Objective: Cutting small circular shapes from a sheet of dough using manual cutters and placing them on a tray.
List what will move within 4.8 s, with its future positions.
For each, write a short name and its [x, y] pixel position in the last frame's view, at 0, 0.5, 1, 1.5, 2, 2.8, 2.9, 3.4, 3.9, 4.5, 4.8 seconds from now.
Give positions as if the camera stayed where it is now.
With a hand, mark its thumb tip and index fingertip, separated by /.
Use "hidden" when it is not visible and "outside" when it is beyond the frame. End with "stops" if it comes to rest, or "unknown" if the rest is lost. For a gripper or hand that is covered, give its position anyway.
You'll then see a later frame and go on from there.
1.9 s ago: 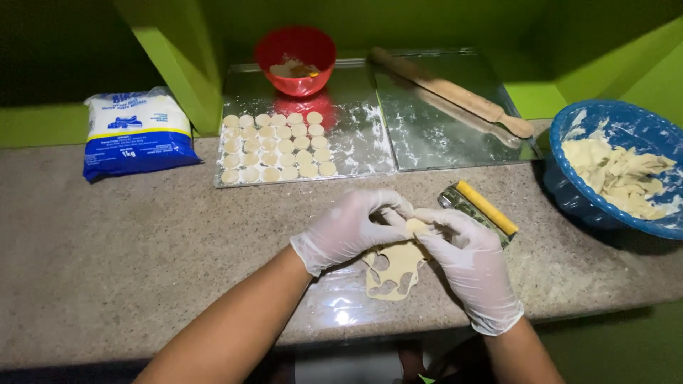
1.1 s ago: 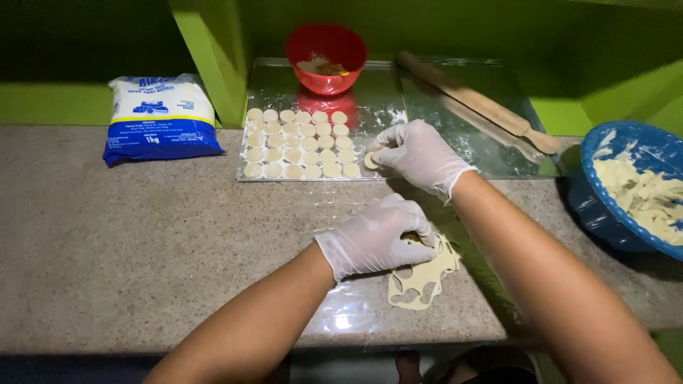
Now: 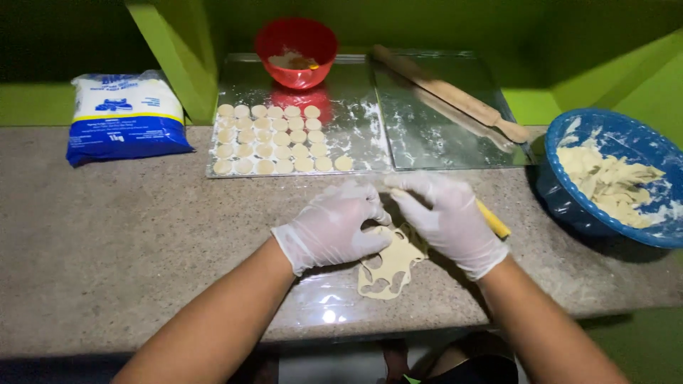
dough sheet with cut-out holes: [390, 261] [400, 229] [391, 201] [402, 193] [367, 258] [375, 272] [375, 282] [384, 274] [377, 282] stops
metal cutter with yellow handle: [492, 222] [492, 222] [492, 222] [492, 222] [492, 222] [492, 222] [492, 222] [492, 222] [467, 212] [421, 231] [403, 245]
left hand: [389, 236]/[380, 228] [402, 223]/[399, 220] [394, 193]/[391, 188] [417, 229]/[405, 170] [371, 227]/[369, 237] [382, 268]/[395, 274] [377, 260]/[380, 259] [380, 237]/[388, 217] [385, 214]/[389, 213] [400, 234]/[403, 195] [379, 256]/[391, 244]
right hand: [388, 193]/[382, 186] [393, 193]/[385, 187] [375, 229]/[380, 221] [429, 176]/[401, 172] [406, 191]/[400, 224] [402, 282]/[374, 207] [387, 284]/[360, 249] [411, 242]/[423, 256] [488, 207]/[487, 192] [439, 245]/[429, 209] [425, 253]/[417, 227]

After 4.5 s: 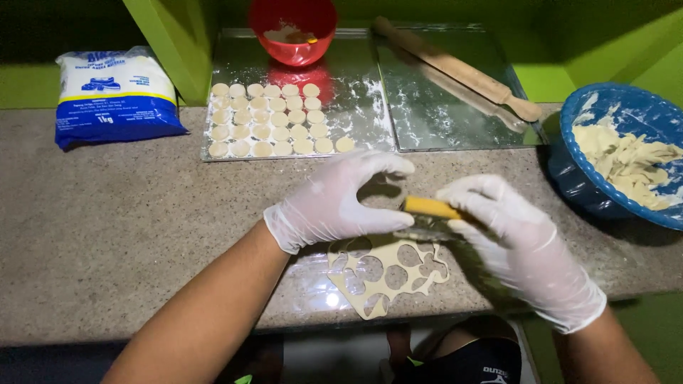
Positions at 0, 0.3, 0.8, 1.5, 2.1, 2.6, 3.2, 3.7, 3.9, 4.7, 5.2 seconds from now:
metal cutter with yellow handle: [435, 217] [411, 232] [417, 232] [399, 233] [406, 249] [412, 253] [429, 216] [473, 200] [492, 203] stops
left hand: [408, 219]/[411, 177] [385, 242]/[398, 229] [385, 241]/[394, 229] [407, 220]/[411, 168] [414, 236]/[408, 178] [384, 208]/[395, 209] [383, 220]/[393, 209] [387, 233]/[395, 227] [378, 227]/[383, 230] [392, 233]/[394, 229] [388, 220]/[410, 196]
right hand: [449, 230]/[439, 193] [434, 239]/[425, 212] [434, 242]/[423, 217] [400, 237]/[389, 210] [414, 242]/[420, 235] [406, 247]/[413, 232] [426, 217]/[424, 195] [469, 178]/[468, 172] [424, 226]/[416, 192] [408, 216]/[411, 181] [379, 244]/[390, 222]

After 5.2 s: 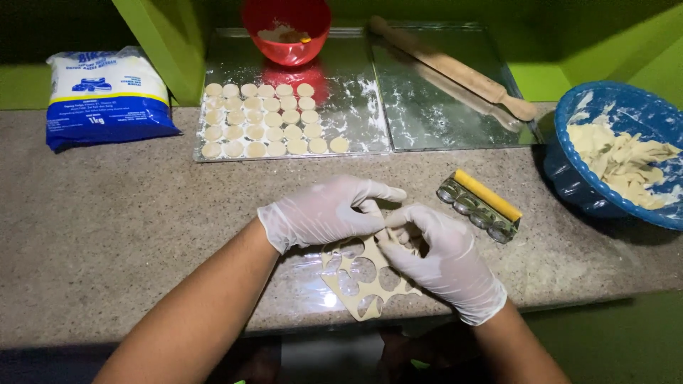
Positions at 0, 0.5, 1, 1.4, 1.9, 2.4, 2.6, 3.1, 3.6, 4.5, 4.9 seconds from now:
small dough circle: [394, 236] [399, 231] [396, 232] [398, 230] [413, 219] [410, 209] [410, 210] [412, 213] [432, 188] [337, 125] [337, 129]
left hand: [384, 220]/[407, 195] [393, 248]/[397, 235] [400, 256]/[378, 244] [395, 246]/[378, 244] [387, 248]/[393, 230] [407, 208]/[410, 197] [409, 205]/[414, 194] [412, 216]/[421, 187] [411, 255]/[407, 213] [400, 258]/[400, 218] [400, 254]/[405, 214]
right hand: [376, 244]/[386, 222] [394, 233]/[396, 214] [393, 234]/[398, 217] [399, 234]/[407, 220] [414, 217]/[420, 207] [406, 214]/[405, 193] [412, 208]/[411, 195] [414, 207]/[413, 202] [432, 186]/[427, 177] [341, 125]/[337, 119] [390, 121]/[383, 96]

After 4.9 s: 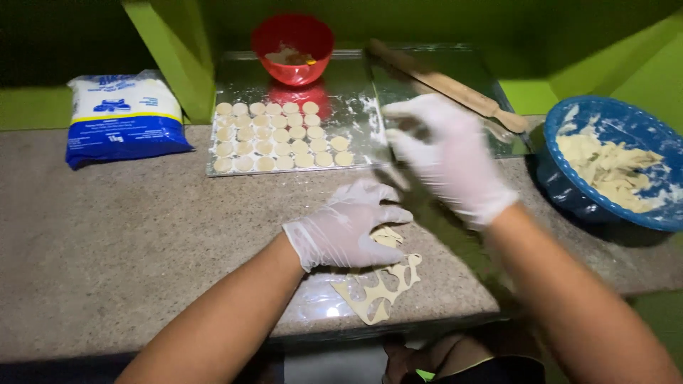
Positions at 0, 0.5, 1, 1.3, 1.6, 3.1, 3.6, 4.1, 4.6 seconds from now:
left hand: [402, 261]/[405, 223] [404, 253]/[411, 219] [404, 256]/[411, 221] [402, 257]/[411, 221] [403, 258]/[410, 222] [388, 289]/[408, 224] [385, 289]/[406, 222] [388, 292]/[408, 223] [564, 228]/[552, 170]
right hand: [389, 137]/[382, 114] [579, 172]/[624, 182] [590, 160]/[611, 169] [602, 184]/[588, 153] [582, 182]/[584, 172] [574, 172]/[564, 156] [576, 164]/[577, 173] [576, 167]/[571, 160] [581, 162]/[575, 165]

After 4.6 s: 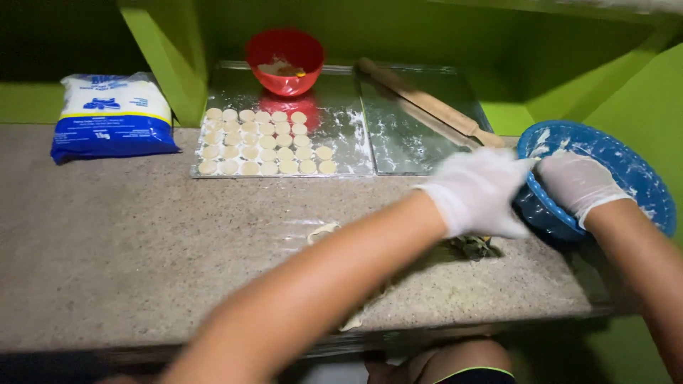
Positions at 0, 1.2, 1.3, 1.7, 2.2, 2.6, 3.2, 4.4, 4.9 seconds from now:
blue plastic bowl of dough: [596, 181] [581, 181] [580, 181] [583, 181] [586, 182] [585, 184] [588, 187] [573, 188] [573, 188]
lump of dough: hidden hidden hidden hidden hidden [585, 178] [622, 193] [648, 189] [640, 201]
left hand: [529, 236]/[521, 182] [578, 246]/[556, 134] [580, 244]/[553, 139] [585, 245]/[565, 176] [582, 244]/[553, 157] [581, 248]/[562, 144] [571, 250]/[556, 155] [598, 190]/[602, 188] [635, 212]/[608, 169]
right hand: [554, 180]/[549, 182] [574, 155]/[611, 153] [574, 156]/[618, 152] [601, 171]/[550, 127] [553, 193]/[560, 178] [576, 177]/[589, 176] [622, 180]/[623, 185] [622, 198]/[635, 190] unknown

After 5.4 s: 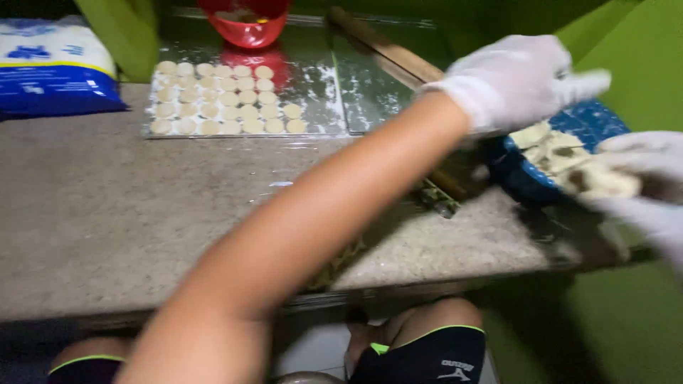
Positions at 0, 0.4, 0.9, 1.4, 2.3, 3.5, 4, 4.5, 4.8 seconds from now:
dough sheet with cut-out holes: [339, 261] [339, 261] [339, 261] [295, 236] [306, 220] [322, 232] [331, 237] [335, 243] [336, 233]
lump of dough: [605, 179] [319, 225] [305, 244] [305, 244] [305, 244] [305, 244] [305, 244] [317, 257] [321, 245]
left hand: [600, 85]/[538, 104] [238, 177]/[297, 145] [117, 226]/[231, 188] [155, 202]/[235, 181] [277, 235]/[268, 192] [265, 225]/[248, 174] [266, 226]/[253, 176] [267, 227]/[259, 180] [270, 226]/[261, 180]
right hand: [553, 199]/[558, 175] [324, 239]/[318, 214] [295, 316]/[306, 250] [301, 293]/[304, 285] [341, 245]/[323, 229] [305, 208]/[279, 198] [298, 211]/[275, 197] [327, 276]/[310, 235] [322, 248]/[310, 217]

